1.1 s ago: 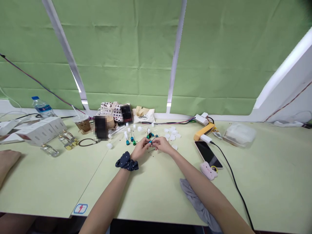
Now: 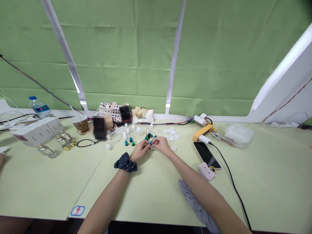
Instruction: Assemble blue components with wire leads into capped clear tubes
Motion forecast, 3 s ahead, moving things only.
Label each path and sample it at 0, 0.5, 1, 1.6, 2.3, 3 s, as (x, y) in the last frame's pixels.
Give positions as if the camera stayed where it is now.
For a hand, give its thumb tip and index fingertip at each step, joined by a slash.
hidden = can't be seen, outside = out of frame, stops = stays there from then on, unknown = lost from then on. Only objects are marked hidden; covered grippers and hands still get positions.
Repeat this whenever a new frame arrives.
small blue component with wire leads: (150, 144) (137, 141) hidden hidden hidden hidden
left hand: (151, 145)/(150, 145) (138, 143)/(140, 141) (140, 142)/(141, 141) (145, 143)/(147, 140) (149, 146)/(147, 140) (149, 144)/(149, 139)
right hand: (152, 145)/(152, 144) (153, 153)/(150, 152) (153, 156)/(151, 151) (152, 145)/(151, 146) (150, 143)/(150, 146) (151, 142)/(152, 145)

